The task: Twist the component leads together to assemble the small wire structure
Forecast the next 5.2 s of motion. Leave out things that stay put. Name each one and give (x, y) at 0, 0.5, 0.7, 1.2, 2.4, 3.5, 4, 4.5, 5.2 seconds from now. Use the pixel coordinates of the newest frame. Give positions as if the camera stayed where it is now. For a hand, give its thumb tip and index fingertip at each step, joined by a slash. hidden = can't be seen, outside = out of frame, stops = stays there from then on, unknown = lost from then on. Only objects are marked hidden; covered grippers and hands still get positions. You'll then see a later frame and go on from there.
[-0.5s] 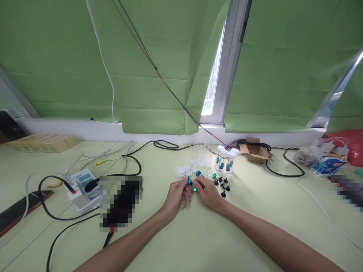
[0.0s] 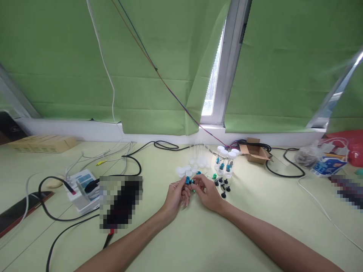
small blue component assembly with wire leads: (189, 181) (190, 183) (191, 184) (189, 182) (190, 183) (193, 185) (196, 180) stops
left hand: (187, 176)/(190, 191) (189, 178)/(192, 192) (190, 178)/(193, 192) (189, 177)/(190, 191) (191, 179)/(191, 192) (190, 181)/(189, 195) (184, 178)/(188, 182) (194, 163)/(192, 160) (196, 161)/(193, 159)
right hand: (194, 184)/(192, 182) (195, 183)/(196, 192) (196, 180)/(197, 193) (194, 184)/(192, 184) (194, 184)/(195, 190) (192, 188)/(188, 185) (195, 182)/(192, 180) (196, 180)/(195, 180) (193, 182)/(191, 182)

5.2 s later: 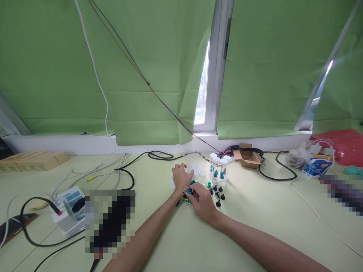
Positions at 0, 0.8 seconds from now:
left hand: (191, 170)/(188, 168) (181, 177)/(180, 176)

